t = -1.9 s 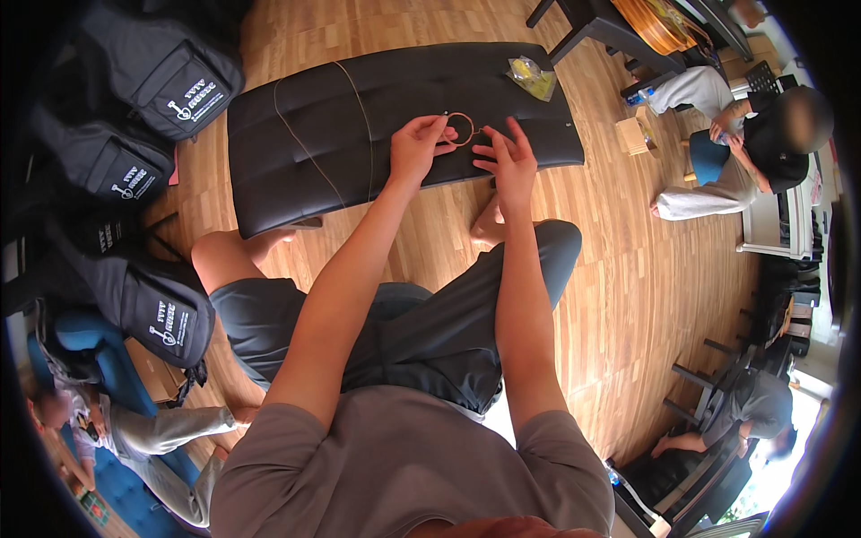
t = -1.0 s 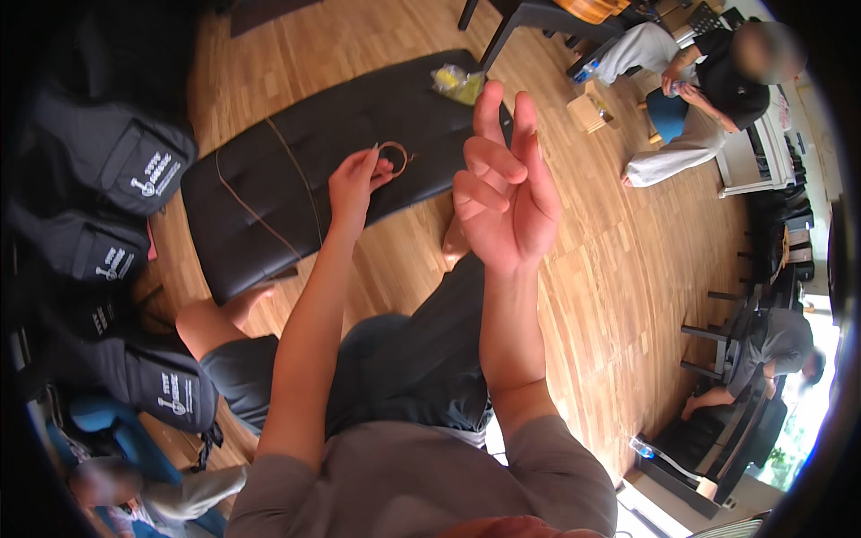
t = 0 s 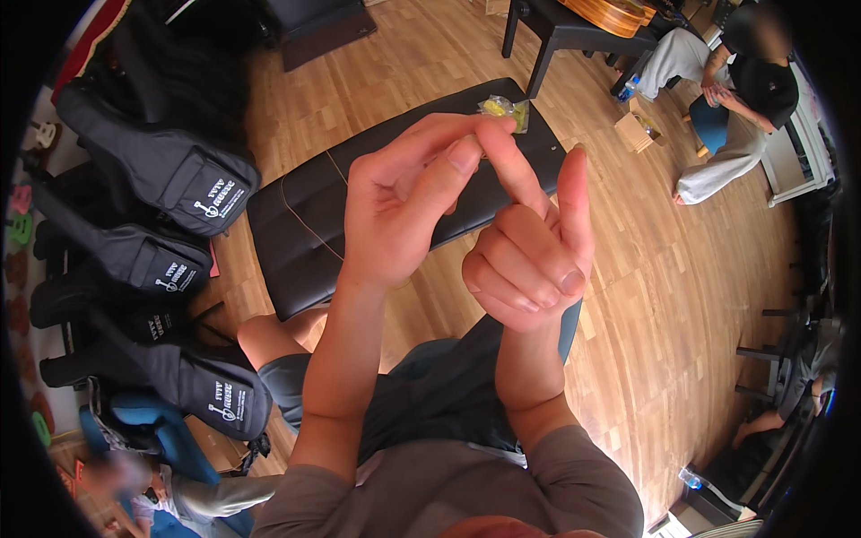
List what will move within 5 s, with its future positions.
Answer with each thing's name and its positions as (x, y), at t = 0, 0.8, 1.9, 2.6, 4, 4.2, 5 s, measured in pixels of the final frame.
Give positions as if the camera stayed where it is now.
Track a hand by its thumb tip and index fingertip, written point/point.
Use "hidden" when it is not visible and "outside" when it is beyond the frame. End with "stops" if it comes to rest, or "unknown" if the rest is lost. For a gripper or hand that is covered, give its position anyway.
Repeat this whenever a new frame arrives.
copper-colored guitar string: (439, 187) (439, 172) (431, 164) (432, 165) (448, 169) stops
left hand: (457, 144)/(486, 114) (478, 181)/(500, 140) (471, 172)/(490, 130) (488, 176)/(495, 136) (502, 175)/(507, 131) (501, 176)/(506, 132) (495, 169)/(502, 131)
right hand: (573, 154)/(465, 116) (593, 162)/(473, 125) (594, 159)/(467, 114) (597, 167)/(463, 122) (597, 168)/(479, 113) (597, 168)/(475, 114) (601, 174)/(476, 117)

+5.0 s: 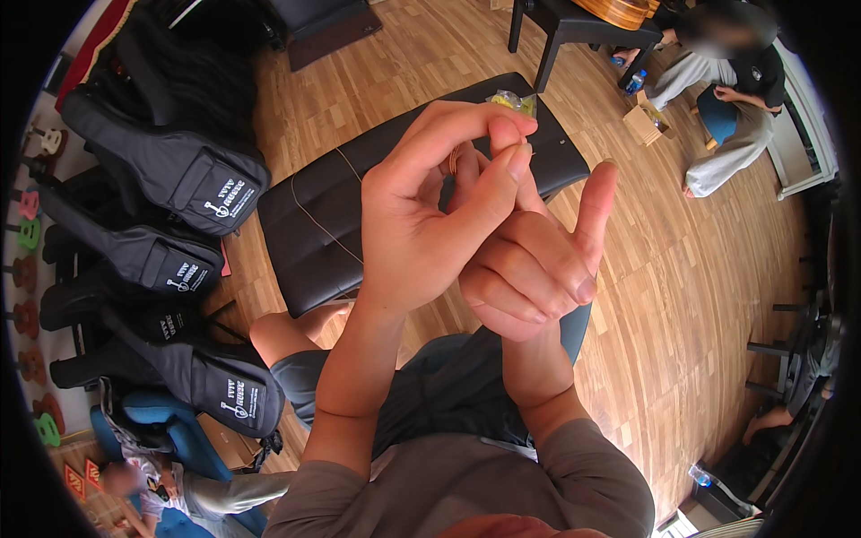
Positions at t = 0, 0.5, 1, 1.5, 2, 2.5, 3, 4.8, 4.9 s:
copper-colored guitar string: (452, 161) (447, 158) (324, 191) (355, 221) (363, 224) (376, 222) (368, 216) (356, 209) (358, 208)
left hand: (504, 161)/(510, 123) (499, 157)/(497, 121) (278, 197)/(287, 154) (310, 226)/(325, 220) (332, 230)/(341, 217) (346, 230)/(365, 215) (340, 229)/(350, 213) (344, 228)/(357, 219) (345, 228)/(358, 219)
right hand: (609, 165)/(483, 109) (610, 168)/(474, 117) (459, 185)/(449, 178) (379, 223)/(374, 217) (392, 216)/(372, 215) (394, 210)/(385, 211) (387, 204)/(415, 157) (393, 197)/(391, 181) (394, 195)/(392, 181)

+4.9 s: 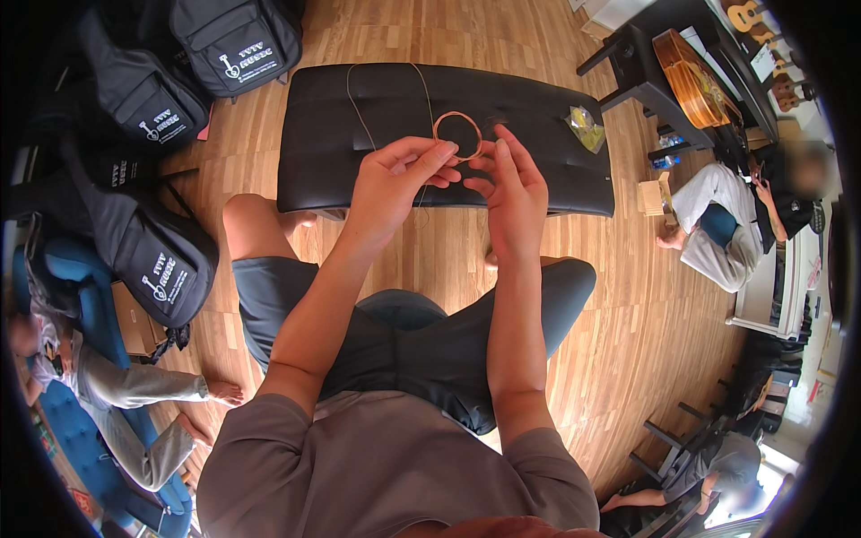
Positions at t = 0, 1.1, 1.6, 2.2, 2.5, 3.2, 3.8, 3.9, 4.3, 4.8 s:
copper-colored guitar string: (457, 136) (484, 166) (470, 148) (457, 134) (472, 135) (490, 132) (501, 134) (500, 133) (487, 136) (459, 146)
left hand: (442, 148)/(452, 146) (463, 174)/(470, 159) (446, 154)/(451, 145) (434, 145)/(444, 137) (446, 156)/(458, 145) (444, 154)/(450, 138) (450, 162)/(455, 161) (450, 163)/(457, 161) (459, 186)/(470, 167) (456, 174)/(457, 160)
right hand: (502, 145)/(495, 130) (480, 169)/(479, 158) (473, 162)/(483, 151) (451, 178)/(465, 151) (472, 165)/(480, 149) (492, 155)/(516, 129) (507, 155)/(514, 146) (503, 155)/(508, 146) (496, 156)/(500, 142) (480, 161)/(480, 147)

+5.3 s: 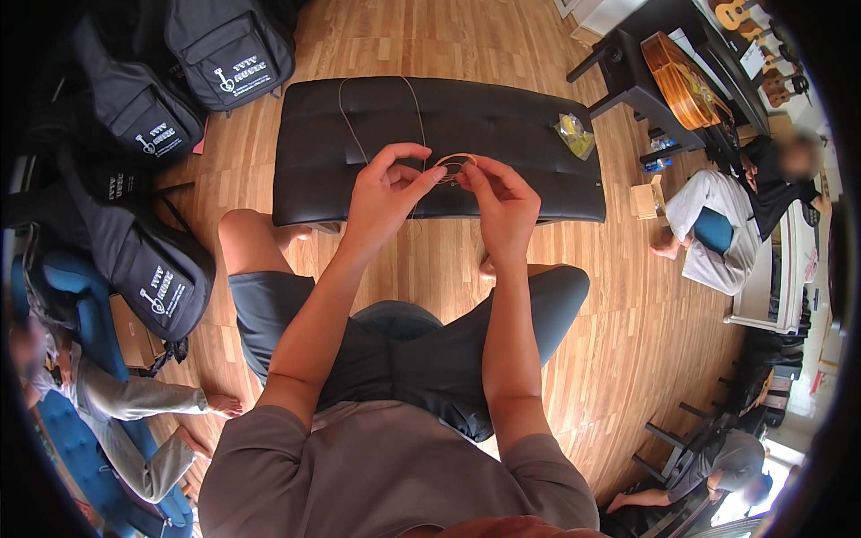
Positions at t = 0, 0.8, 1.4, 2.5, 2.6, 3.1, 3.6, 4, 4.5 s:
copper-colored guitar string: (456, 167) (446, 178) (483, 161) (443, 156) (445, 157) (454, 163) (464, 166) (464, 169) (444, 185)
left hand: (436, 172)/(428, 157) (435, 170)/(437, 152) (397, 147)/(389, 125) (415, 154)/(431, 160) (418, 154)/(433, 163) (432, 163)/(441, 174) (437, 169)/(447, 173) (433, 168)/(443, 161) (430, 164)/(437, 154)
right hand: (470, 170)/(471, 158) (463, 175)/(461, 162) (500, 162)/(500, 160) (461, 180)/(460, 161) (462, 178)/(461, 161) (469, 179)/(455, 169) (474, 187)/(472, 163) (483, 167)/(489, 142) (466, 178)/(456, 168)

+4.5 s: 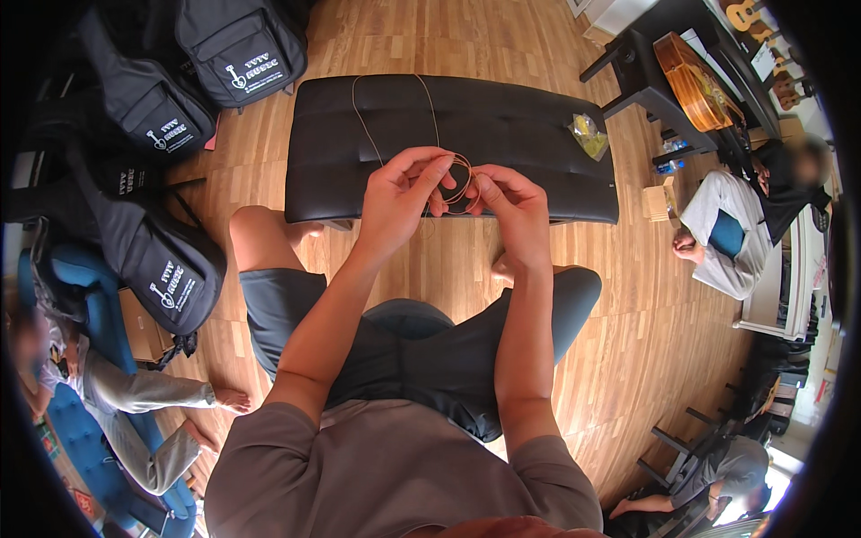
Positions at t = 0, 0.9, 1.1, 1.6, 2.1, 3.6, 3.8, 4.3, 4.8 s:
copper-colored guitar string: (459, 184) (449, 173) (440, 177) (464, 180) (458, 175) (498, 175) (493, 178) (509, 165) (488, 190)
left hand: (444, 164)/(451, 153) (454, 173)/(455, 162) (460, 180)/(455, 160) (450, 172)/(453, 154) (437, 162)/(451, 158) (459, 182)/(469, 176) (476, 217)/(488, 191) (438, 176)/(440, 163) (468, 213)/(474, 190)
right hand: (481, 178)/(471, 168) (494, 169)/(480, 154) (485, 178)/(471, 161) (495, 166)/(476, 170) (524, 159)/(506, 146) (558, 160)/(532, 160) (563, 161)/(535, 160) (570, 164)/(548, 170) (502, 184)/(489, 194)

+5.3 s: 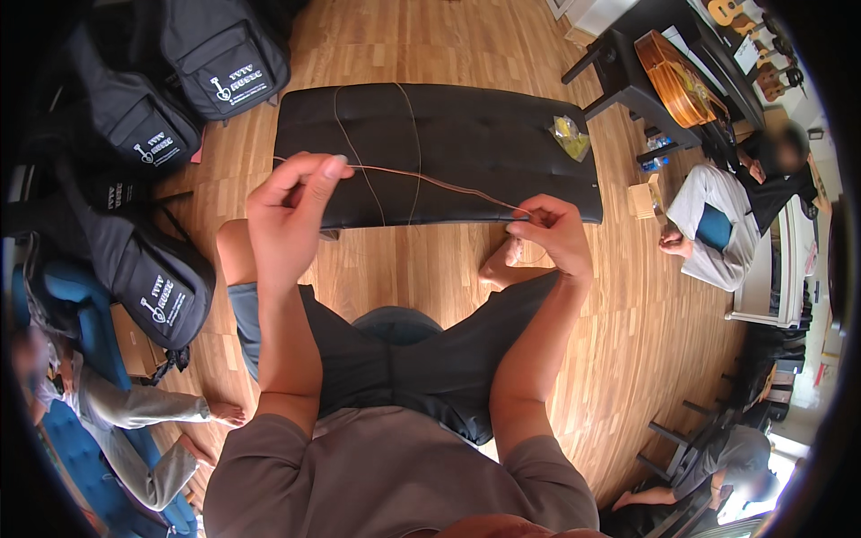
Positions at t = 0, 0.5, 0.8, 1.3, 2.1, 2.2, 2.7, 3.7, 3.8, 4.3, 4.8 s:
copper-colored guitar string: (420, 176) (415, 197) (426, 236) (540, 203) (500, 147) (497, 142) (494, 139) (484, 131) (484, 132) (503, 143) (503, 143)
left hand: (334, 164)/(340, 165) (303, 191)/(307, 186) (349, 242)/(356, 230) (450, 305)/(450, 309) (492, 234)/(492, 218) (495, 238)/(491, 210) (514, 264)/(514, 231) (497, 247)/(495, 241) (496, 246)/(495, 241) (476, 239)/(478, 229) (487, 255)/(486, 251)
right hand: (511, 227)/(517, 215) (585, 232)/(585, 228) (617, 265)/(619, 262) (635, 123)/(631, 119) (483, 45)/(488, 48) (469, 56)/(474, 58) (454, 97)/(461, 95) (495, 52)/(502, 50) (524, 92)/(520, 101) (577, 250)/(530, 218) (586, 251)/(550, 220)

